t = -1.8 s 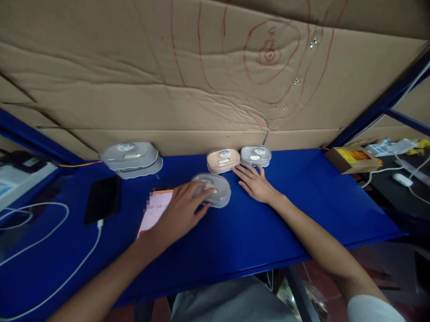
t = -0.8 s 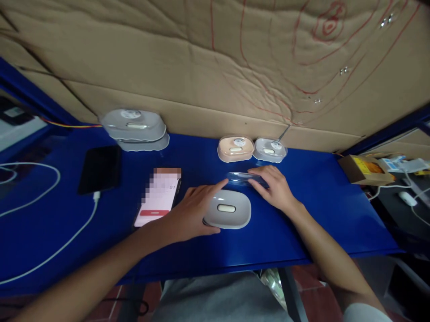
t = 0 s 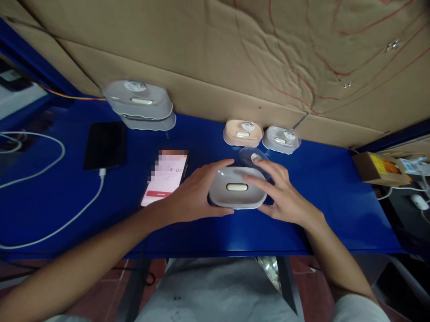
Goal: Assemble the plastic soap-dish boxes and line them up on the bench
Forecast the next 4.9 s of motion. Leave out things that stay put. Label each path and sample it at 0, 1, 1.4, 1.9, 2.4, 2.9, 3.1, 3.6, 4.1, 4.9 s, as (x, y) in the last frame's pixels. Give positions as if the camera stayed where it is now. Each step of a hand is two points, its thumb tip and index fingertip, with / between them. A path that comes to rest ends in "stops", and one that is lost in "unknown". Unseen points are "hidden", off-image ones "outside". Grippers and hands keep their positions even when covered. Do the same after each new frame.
grey soap-dish tray: (236, 188) (239, 173) (232, 177) (232, 177) (231, 181) (230, 184) (231, 185) (229, 186) (229, 185) (226, 181)
clear lid with sticker: (253, 159) (253, 159) (253, 159) (253, 159) (255, 163) (257, 164) (251, 167) (232, 185) (231, 183) (227, 180)
cream soap-dish base: (236, 188) (230, 187) (232, 181) (233, 178) (232, 183) (230, 186) (231, 186) hidden hidden hidden
left hand: (232, 212)/(232, 161) (232, 198)/(213, 139) (229, 195)/(225, 151) (221, 172)/(222, 156) (222, 172)/(225, 162) (220, 173)/(224, 164) (219, 166)/(227, 163) (219, 165)/(227, 164) (215, 162)/(225, 164) (216, 160)/(224, 161)
right hand: (252, 200)/(242, 177) (257, 188)/(248, 177) (240, 200)/(233, 184) (246, 193)/(237, 175) (261, 168)/(261, 151) (253, 178)/(260, 154) (253, 186)/(253, 158) (234, 209)/(229, 179) (232, 211)/(230, 176) (231, 208)/(230, 174)

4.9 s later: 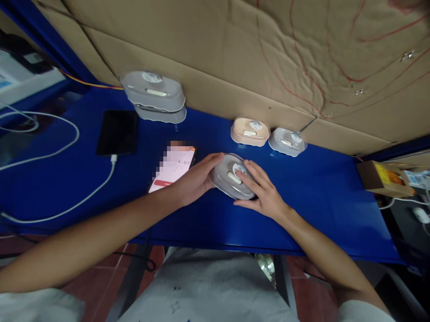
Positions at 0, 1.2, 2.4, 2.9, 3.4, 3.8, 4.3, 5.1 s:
grey soap-dish tray: (232, 177) (252, 177) (299, 148) (265, 135) stops
clear lid with sticker: (234, 175) (252, 173) (301, 144) (266, 131) stops
peach soap-dish tray: (250, 132) (250, 132) (246, 180) (243, 184) (248, 191) (241, 162) (253, 177) (235, 208)
clear lid with sticker: (251, 129) (251, 129) (247, 178) (244, 180) (259, 167) (263, 167) (263, 162) (265, 163)
left hand: (225, 155)/(231, 157) (231, 171)/(233, 150) (231, 188)/(245, 179) (230, 196)/(243, 172) (232, 203)/(240, 167) (236, 175)/(230, 149) (235, 189)/(245, 171) (211, 216)/(240, 184)
right hand: (235, 204)/(237, 170) (256, 198)/(256, 168) (307, 164)/(304, 146) (245, 214)/(241, 178) (259, 186)/(257, 165) (259, 183)/(257, 165) (263, 178)/(265, 159) (260, 182)/(262, 160)

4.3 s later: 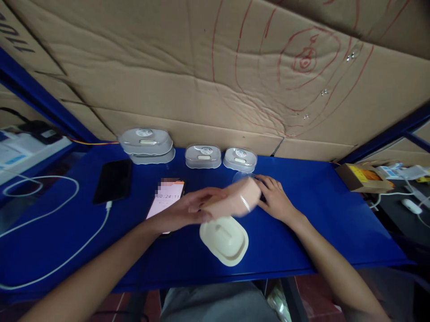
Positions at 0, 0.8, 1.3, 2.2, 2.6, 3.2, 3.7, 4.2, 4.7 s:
peach soap-dish tray: (232, 199) (225, 233) (221, 200) (230, 202) (265, 182) (268, 162) (248, 161) stops
clear lid with sticker: (247, 182) (248, 184) (232, 206) (231, 199) (267, 179) (269, 159) (249, 158) stops
cream soap-dish base: (224, 240) (225, 233) (222, 200) (231, 203) hidden hidden hidden hidden hidden
grey soap-dish tray: (203, 157) (203, 157) (203, 157) (203, 157) (208, 157) (237, 220) (230, 210) (228, 215) (229, 206)
clear lid with sticker: (204, 154) (204, 154) (204, 154) (204, 154) (208, 153) (240, 217) (232, 205) (244, 182) (241, 181)
cream soap-dish base: hidden hidden hidden hidden hidden hidden hidden (228, 215) (223, 225)
left hand: (215, 214)/(227, 195) (204, 247)/(227, 208) (220, 219)/(217, 177) (219, 199)/(220, 187) (210, 171)/(211, 152) (222, 233)/(242, 212) (223, 229)/(226, 193) (217, 239)/(229, 188) (227, 230)/(224, 180)
right hand: (250, 198)/(249, 180) (248, 203)/(246, 182) (240, 226)/(236, 197) (240, 221)/(234, 194) (272, 193)/(268, 176) (274, 173)/(270, 160) (238, 230)/(229, 203) (250, 197)/(247, 180) (236, 230)/(231, 211)

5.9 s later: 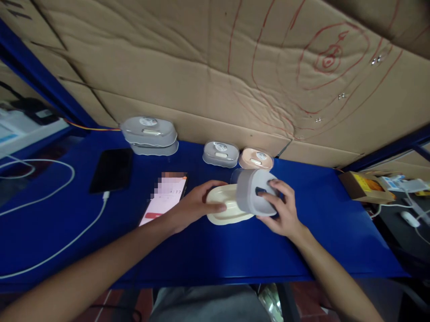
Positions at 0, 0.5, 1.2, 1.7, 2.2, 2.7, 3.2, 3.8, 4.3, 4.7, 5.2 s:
grey soap-dish tray: (221, 155) (221, 155) (221, 155) (221, 155) (221, 155) (221, 155) (221, 155) (221, 155) (223, 155) (227, 182) (240, 204)
clear lid with sticker: (221, 151) (221, 151) (221, 151) (221, 151) (221, 151) (221, 151) (221, 151) (221, 151) (223, 152) (229, 178) (243, 201)
grey soap-dish tray: (257, 192) (233, 205) (231, 201) (224, 198) (230, 199) (231, 199) (230, 197) (229, 200) (281, 185) (286, 171) (259, 163)
clear lid with sticker: (239, 176) (239, 176) (239, 176) (250, 179) (234, 196) (233, 196) (232, 194) (232, 197) (282, 182) (288, 167) (261, 160)
left hand: (230, 210)/(229, 187) (222, 185)/(236, 193) (224, 192)/(234, 192) (214, 177)/(222, 182) (220, 181)/(233, 185) (215, 179)/(234, 187) (214, 180)/(230, 185) (222, 185)/(231, 189) (219, 175)/(220, 154) (216, 196)/(223, 184) (227, 219)/(233, 188)
right hand: (257, 214)/(259, 194) (243, 225)/(232, 208) (237, 227)/(228, 206) (255, 193)/(255, 174) (242, 217)/(239, 193) (242, 220)/(240, 197) (245, 212)/(242, 190) (241, 220)/(239, 191) (289, 196)/(285, 180) (292, 181)/(290, 166) (251, 216)/(251, 184)

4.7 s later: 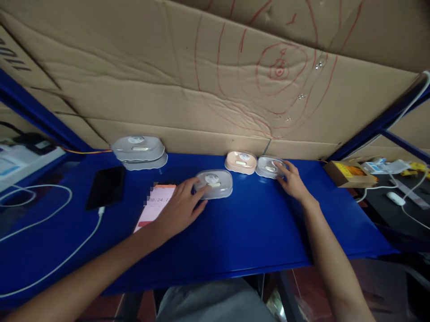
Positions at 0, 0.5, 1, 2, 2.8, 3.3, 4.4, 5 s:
grey soap-dish tray: (214, 185) (226, 203) (219, 206) (243, 178) (216, 201) (216, 202) (214, 205) (216, 206)
clear lid with sticker: (214, 182) (226, 199) (234, 184) (230, 184) (230, 184) (230, 184) (210, 201) (210, 201)
cream soap-dish base: hidden hidden (220, 206) (209, 198) (211, 205) (212, 210) hidden hidden
grey soap-dish tray: (270, 168) (240, 164) stops
clear lid with sticker: (271, 165) (241, 161) stops
left hand: (203, 199)/(209, 187) (216, 219)/(218, 189) (214, 223)/(209, 183) (198, 192)/(202, 183) (204, 197)/(213, 189) (207, 195)/(211, 194) (201, 191)/(215, 192) (202, 192)/(216, 193)
right hand: (277, 177)/(274, 163) (236, 213)/(233, 183) (238, 197)/(237, 180) (252, 191)/(240, 182) (225, 220)/(214, 208) (221, 222)/(210, 209) (225, 227)/(217, 202) (227, 226)/(219, 200)

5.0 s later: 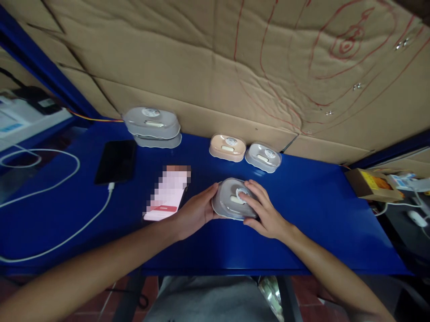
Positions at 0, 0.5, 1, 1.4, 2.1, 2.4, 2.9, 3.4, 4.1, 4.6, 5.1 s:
clear lid with sticker: (237, 198) (234, 197) (234, 196) (233, 196) (239, 201) (238, 207) stops
left hand: (221, 183)/(233, 185) (219, 183)/(231, 186) (218, 180)/(229, 183) (218, 179)/(228, 181) (223, 189)/(232, 184) (239, 225)/(236, 189) (224, 187)/(233, 186) (224, 190)/(233, 188) (225, 193)/(233, 188) (222, 190)/(232, 186) (231, 206)/(233, 188)
right hand: (243, 222)/(239, 195) (241, 223)/(236, 201) (242, 219)/(238, 199) (242, 216)/(238, 198) (245, 216)/(254, 183) (246, 212)/(253, 191) (246, 212)/(254, 189) (245, 213)/(252, 191) (247, 213)/(253, 194) (246, 215)/(252, 191) (244, 219)/(251, 190)

